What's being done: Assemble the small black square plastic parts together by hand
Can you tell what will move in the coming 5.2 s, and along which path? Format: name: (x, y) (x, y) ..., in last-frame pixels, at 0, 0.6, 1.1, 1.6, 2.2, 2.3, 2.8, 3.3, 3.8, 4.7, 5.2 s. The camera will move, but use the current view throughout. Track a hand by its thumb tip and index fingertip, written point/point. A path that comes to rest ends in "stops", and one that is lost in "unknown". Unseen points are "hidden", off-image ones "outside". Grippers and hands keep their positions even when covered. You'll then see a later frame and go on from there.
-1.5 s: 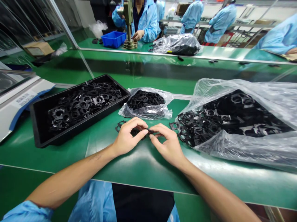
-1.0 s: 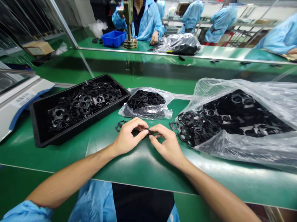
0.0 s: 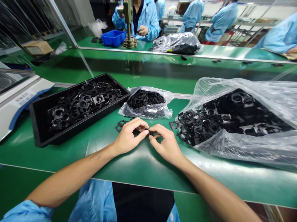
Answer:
right hand: (151, 134)/(147, 135) (150, 135)/(146, 136) (150, 135)/(146, 136) (150, 135)/(146, 136) (149, 133)/(146, 131) (149, 132)/(147, 129) (151, 129)/(148, 127) (151, 129)/(149, 128) (151, 130)/(149, 128) (149, 129)/(149, 130) (153, 126)/(154, 125)

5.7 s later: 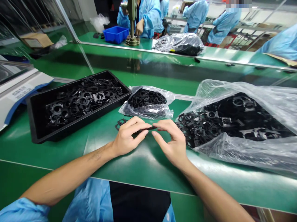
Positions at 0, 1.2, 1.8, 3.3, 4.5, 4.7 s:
right hand: (153, 130)/(151, 126) (149, 132)/(152, 134) (150, 131)/(154, 135) (151, 131)/(151, 131) (148, 134)/(147, 134) (148, 134)/(147, 135)

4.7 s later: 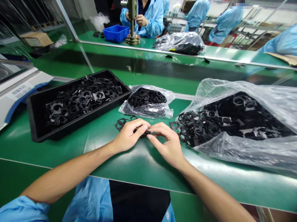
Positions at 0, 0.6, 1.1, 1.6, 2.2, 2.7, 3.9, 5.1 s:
right hand: (148, 133)/(147, 134) (147, 134)/(147, 135) (149, 133)/(147, 135) (149, 133)/(147, 135) (148, 134)/(147, 135) (148, 134)/(147, 135) (148, 134)/(146, 135) (149, 130)/(153, 130)

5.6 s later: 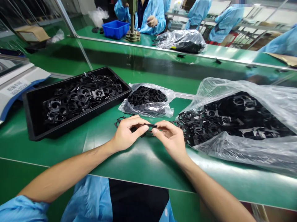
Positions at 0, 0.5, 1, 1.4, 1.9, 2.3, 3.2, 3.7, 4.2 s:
right hand: (150, 128)/(154, 128) (151, 127)/(155, 129) (151, 127)/(155, 129) (148, 129)/(151, 131) (153, 127)/(154, 126) (148, 133)/(150, 130) (148, 130)/(149, 128) (147, 131)/(146, 131) (149, 130)/(149, 129)

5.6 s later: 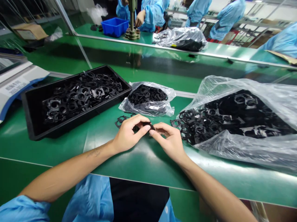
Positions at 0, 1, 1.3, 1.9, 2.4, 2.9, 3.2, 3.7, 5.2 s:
left hand: (149, 126)/(149, 125) (151, 129)/(152, 130) (151, 128)/(152, 130) (152, 130)/(153, 131) (152, 131)/(152, 133) (151, 132)/(151, 134) (150, 132)/(149, 135) (152, 131)/(151, 134) (146, 124)/(155, 121)
right hand: (148, 129)/(149, 130) (153, 127)/(153, 130) (153, 126)/(153, 130) (152, 128)/(151, 132) (151, 129)/(150, 133) (151, 129)/(150, 134) (150, 131)/(149, 134) (151, 129)/(151, 132) (157, 125)/(155, 123)

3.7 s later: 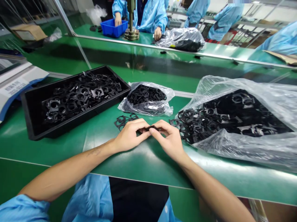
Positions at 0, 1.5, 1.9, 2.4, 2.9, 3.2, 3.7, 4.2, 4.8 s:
left hand: (151, 130)/(150, 133) (145, 124)/(153, 121) (149, 126)/(152, 124) (148, 123)/(149, 123) (149, 123)/(149, 123) (149, 121)/(146, 123) (150, 124)/(150, 125) (151, 125)/(151, 126) (149, 123)/(147, 127)
right hand: (150, 128)/(150, 132) (156, 124)/(153, 122) (155, 123)/(151, 119) (157, 125)/(153, 123) (157, 124)/(155, 125) (153, 125)/(152, 125) (152, 125)/(151, 126) (153, 125)/(152, 129) (151, 124)/(153, 126)

